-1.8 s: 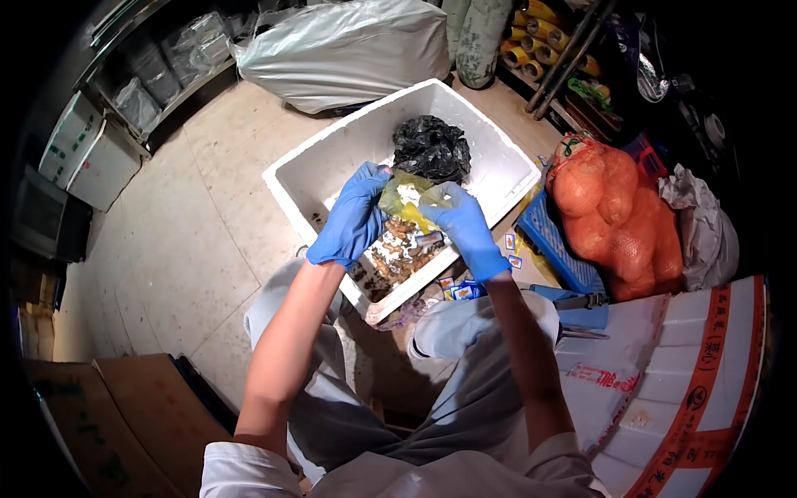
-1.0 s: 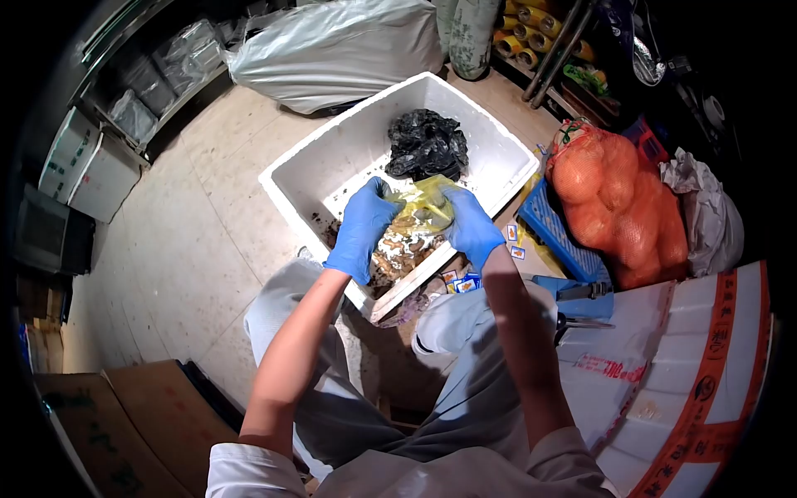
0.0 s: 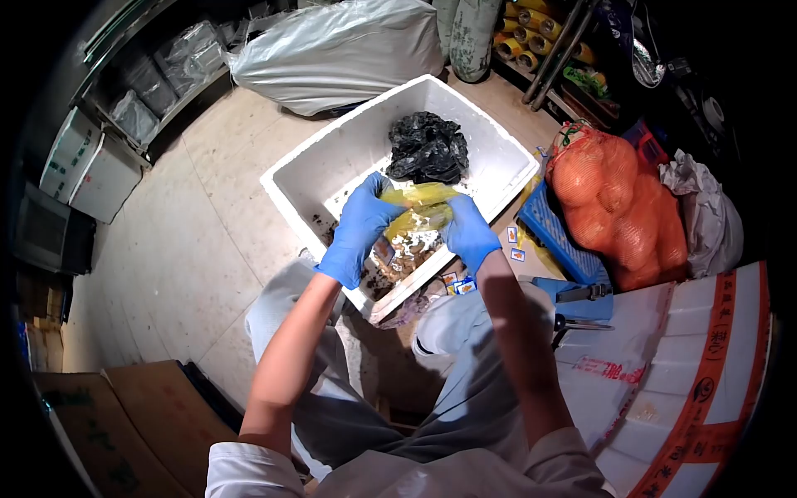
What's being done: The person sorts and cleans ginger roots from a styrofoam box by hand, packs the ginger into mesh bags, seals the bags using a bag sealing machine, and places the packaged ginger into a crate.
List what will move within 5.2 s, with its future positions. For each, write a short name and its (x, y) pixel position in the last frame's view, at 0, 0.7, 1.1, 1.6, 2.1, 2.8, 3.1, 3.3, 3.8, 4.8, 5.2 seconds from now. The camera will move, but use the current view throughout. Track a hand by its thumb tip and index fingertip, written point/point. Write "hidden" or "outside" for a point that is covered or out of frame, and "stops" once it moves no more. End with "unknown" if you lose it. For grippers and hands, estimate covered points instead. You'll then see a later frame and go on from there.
yellow mesh bag: (418, 205) (409, 209) (411, 205) (428, 204) (429, 223) (349, 213) (276, 206) (253, 185) (313, 196) (323, 203) (310, 214)
blue and white label card: (384, 250) hidden hidden hidden hidden (378, 155) (303, 152) (269, 133) (317, 169) (339, 186) (310, 195)
short curved ginger root: hidden hidden hidden hidden hidden hidden hidden hidden (393, 225) (345, 177) (311, 187)
left hand: (403, 205)/(394, 203) (378, 198)/(373, 191) (401, 196)/(413, 188) (404, 201)/(422, 196) (428, 216)/(439, 209) (385, 156)/(383, 140) (303, 148)/(303, 137) (274, 134)/(273, 124) (308, 166)/(322, 162) (305, 184)/(350, 172) (274, 200)/(308, 177)
right hand: (434, 194)/(421, 184) (431, 202)/(416, 196) (426, 206)/(421, 193) (446, 181)/(439, 169) (440, 200)/(426, 189) (356, 309)/(340, 295) (374, 283)/(371, 288) (408, 200)/(411, 203) (404, 229)/(403, 225) (348, 170)/(351, 171) (380, 186)/(379, 192)

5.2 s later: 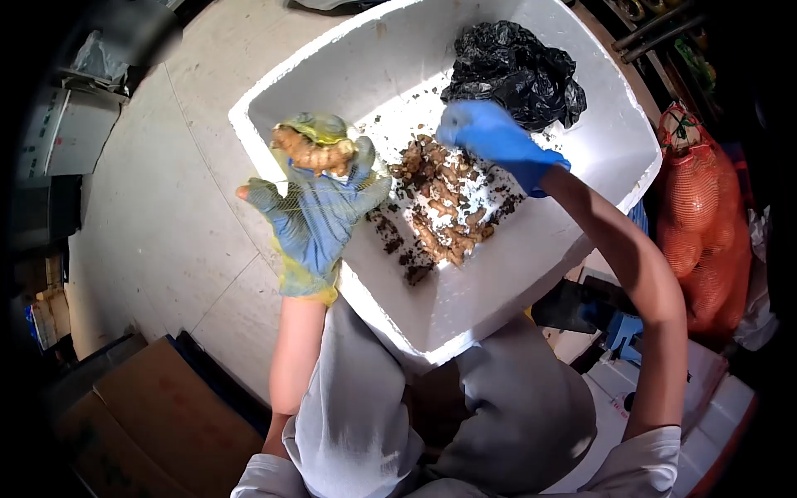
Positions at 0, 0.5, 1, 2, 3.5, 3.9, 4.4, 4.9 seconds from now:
yellow mesh bag: (311, 218) (313, 211) (319, 203) (323, 209) (330, 207) stops
blue and white label card: (311, 172) (312, 176) (325, 172) (350, 168) hidden hidden hidden hidden
short curved ginger root: (314, 152) (308, 154) (305, 152) (359, 152) (351, 151) (353, 152) (352, 160) (346, 144)
long ginger root with pale buds: hidden hidden (434, 224) (387, 121) (404, 102) (391, 117) (372, 140) (390, 172)
left hand: (227, 195)/(307, 126) (232, 199)/(290, 134) (236, 193)/(289, 133) (267, 172)/(323, 133) (325, 147)/(355, 129) (323, 145)/(353, 126) (325, 144)/(348, 129) (353, 147)/(357, 136)
right hand: (454, 139)/(449, 149) (455, 228)/(456, 218) (427, 242)/(427, 239) (364, 96)/(383, 99) (414, 102)/(398, 97) (407, 106)/(388, 114) (382, 145)/(367, 132) (388, 150)/(385, 146)

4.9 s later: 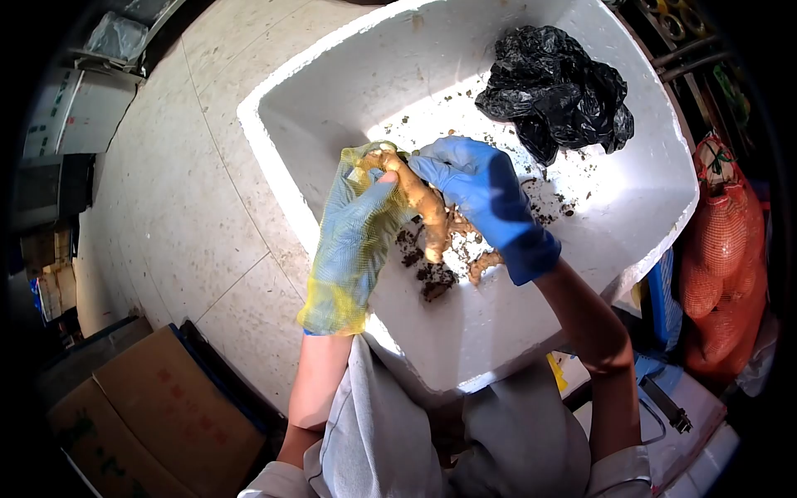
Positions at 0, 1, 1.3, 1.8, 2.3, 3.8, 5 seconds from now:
yellow mesh bag: (351, 243) (342, 249) (340, 249) (343, 254) (340, 250) (322, 267) (325, 265)
short curved ginger root: (371, 162) (346, 152) (336, 149) (373, 147) (357, 145) (346, 134) (347, 136)
long ginger root with pale buds: (421, 199) (387, 190) (383, 187) (366, 177) (360, 186) (348, 164) (349, 168)
long knobby ginger root: (483, 263) (483, 263) (483, 263) (483, 263) (478, 278) (323, 201) (339, 203)
left hand: (380, 168)/(385, 152) (348, 168)/(368, 152) (329, 166)/(356, 146) (324, 173)/(376, 143) (328, 168)/(343, 147) (267, 205)/(301, 153) (296, 185)/(317, 144)
right hand: (421, 172)/(418, 165) (417, 197)/(421, 162) (424, 185)/(436, 132) (403, 218)/(407, 173) (481, 275)/(473, 266) (387, 245)/(397, 219) (487, 197)/(480, 199)

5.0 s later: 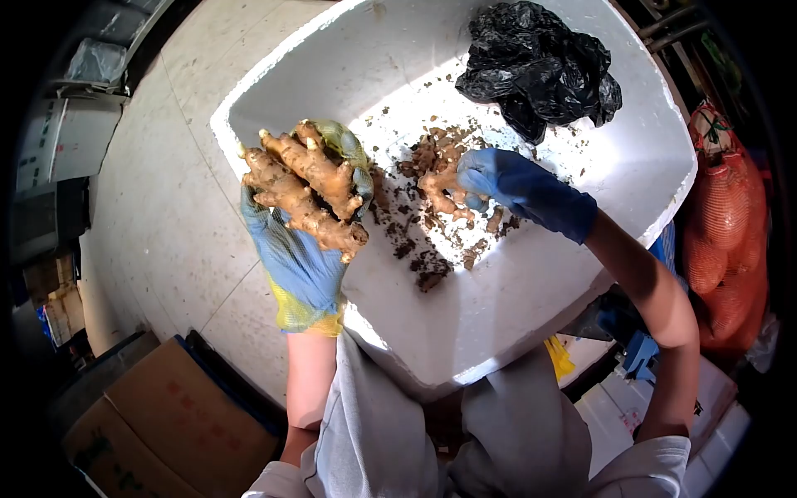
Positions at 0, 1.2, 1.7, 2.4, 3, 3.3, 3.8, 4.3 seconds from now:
yellow mesh bag: (299, 268) (302, 273) (304, 277) (305, 303) (309, 265) (307, 266) stops
short curved ginger root: (309, 136) (336, 133) (331, 132) (334, 132) (312, 131) stops
long ginger root with pale buds: (314, 168) (334, 165) (333, 164) (312, 145) (316, 166) stops
long knobby ginger root: (300, 205) (326, 220) (328, 218) (281, 164) (313, 201) stops
thin branched ginger root: (442, 193) (293, 194) (303, 191) (302, 229) (478, 116) stops
small tapered ginger root: hidden hidden hidden hidden hidden hidden (427, 136) (452, 189)
left hand: (259, 192)/(282, 147) (264, 177)/(298, 135) (248, 180)/(295, 131) (251, 197)/(289, 152) (256, 187)/(288, 147) stops
right hand: (465, 183)/(459, 185) (434, 76)/(433, 77) (468, 143)/(464, 140) (303, 242)/(304, 199) (449, 146)/(436, 139) (446, 149)/(420, 136) (436, 160)/(451, 167) (471, 213)/(487, 212)

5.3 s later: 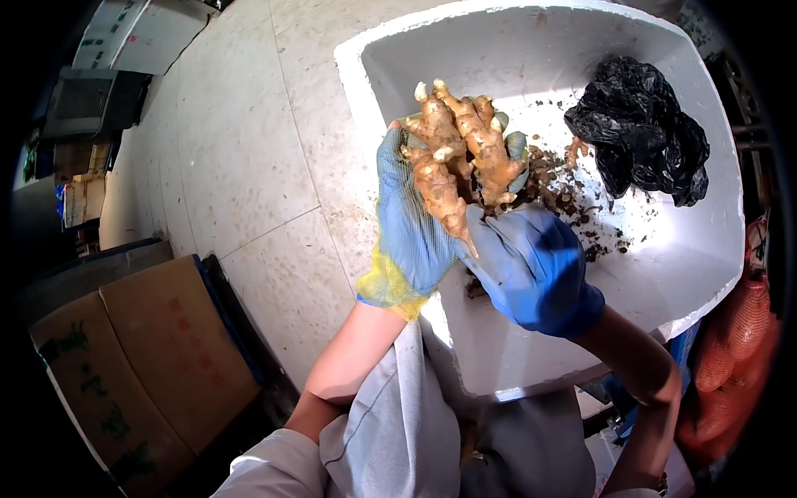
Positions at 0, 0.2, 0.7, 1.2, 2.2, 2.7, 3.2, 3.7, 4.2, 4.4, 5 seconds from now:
yellow mesh bag: (405, 255) (401, 254) (402, 247) (339, 220) (349, 245) (413, 249) (401, 246) (416, 248) (408, 254) (410, 254) (396, 253)
short curved ginger root: (482, 110) (483, 106) (435, 87) (352, 68) (385, 76) (489, 97) (447, 93) (450, 98) (441, 97) stops
long ginger root with pale buds: (481, 143) (476, 135) (428, 127) (345, 100) (381, 117) (474, 122) (438, 127) (437, 133) (429, 132) (430, 132) (439, 127)
long knobby ginger root: (442, 137) (439, 139) (413, 160) (335, 132) (367, 156) (446, 133) (419, 157) (417, 160) (408, 156) (410, 157) (419, 154)
small tapered ginger root: (438, 193) (425, 181) (387, 176) (313, 152) (338, 177) (428, 184) (394, 175) stops
small smooth ginger piece: hidden hidden hidden hidden (468, 209) (478, 185) (429, 199) (427, 205) (417, 200) (420, 199) (437, 198)
stubby ginger piece with cut end: hidden hidden (451, 181) (451, 181) (451, 181) (451, 181) (451, 181) (451, 181) (451, 181) (446, 176) (498, 154)
left hand: (400, 163)/(444, 98) (395, 151)/(447, 106) (441, 156)/(423, 109) (366, 126)/(352, 82) (411, 165)/(337, 114) (507, 185)/(454, 115) (458, 164)/(438, 122) (453, 167)/(441, 120) (445, 172)/(425, 119) (447, 169)/(435, 117) (476, 194)/(396, 121)
right hand: (484, 260)/(469, 215) (481, 241)/(473, 214) (567, 157)/(572, 155) (490, 177)/(481, 170) (472, 221)/(476, 223) (503, 213)/(522, 177) (601, 147)/(600, 153) (548, 197)/(538, 192) (500, 181)/(492, 179) (446, 183)/(437, 175) (452, 194)/(456, 194)

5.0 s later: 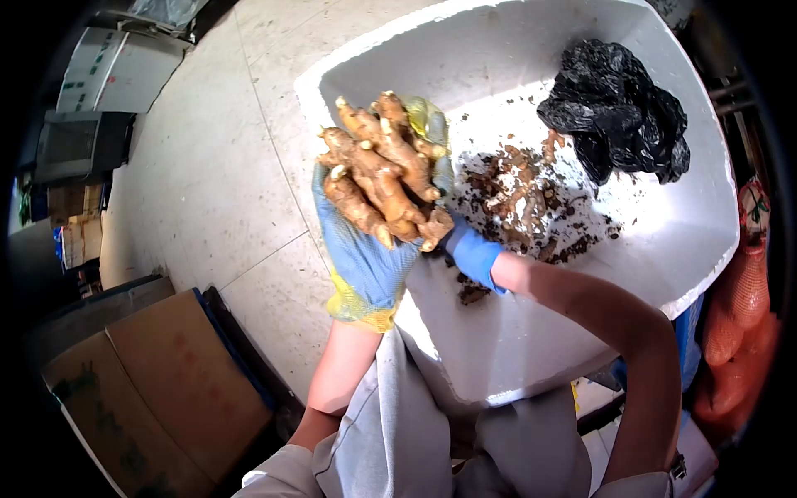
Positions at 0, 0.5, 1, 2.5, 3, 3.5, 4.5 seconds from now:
yellow mesh bag: (365, 274) (358, 270) (356, 272) (386, 272) (381, 271) (358, 277) (384, 281)
short curved ginger root: (391, 112) (392, 111) (397, 114) (405, 117) (416, 114) (413, 103) (393, 96)
long ginger root with pale buds: (391, 147) (382, 136) (390, 136) (397, 155) (411, 148) (407, 151) (392, 162)
long knobby ginger root: (376, 177) (379, 164) (390, 167) (380, 187) (398, 178) (384, 170) (371, 186)
small smooth ginger piece: (398, 217) (410, 211) (412, 210) (390, 226) (413, 224) (408, 225) (387, 232)
stubby ginger piece with cut end: (465, 161) (542, 117) (378, 192) (355, 190) (370, 189) (367, 200) (348, 202)
plump ginger piece: hidden hidden hidden hidden (535, 218) (456, 136) (415, 132)
left hand: (439, 206)/(348, 149) (419, 187)/(352, 137) (404, 200)/(364, 141) (407, 181)/(399, 142) (421, 184)/(369, 139) (399, 186)/(371, 134) (415, 197)/(380, 159)
right hand: (430, 205)/(434, 204) (540, 129)/(548, 111) (456, 202)/(460, 153) (562, 218)/(569, 210) (550, 233)/(544, 217) (502, 193)/(493, 146) (549, 120)/(539, 126)

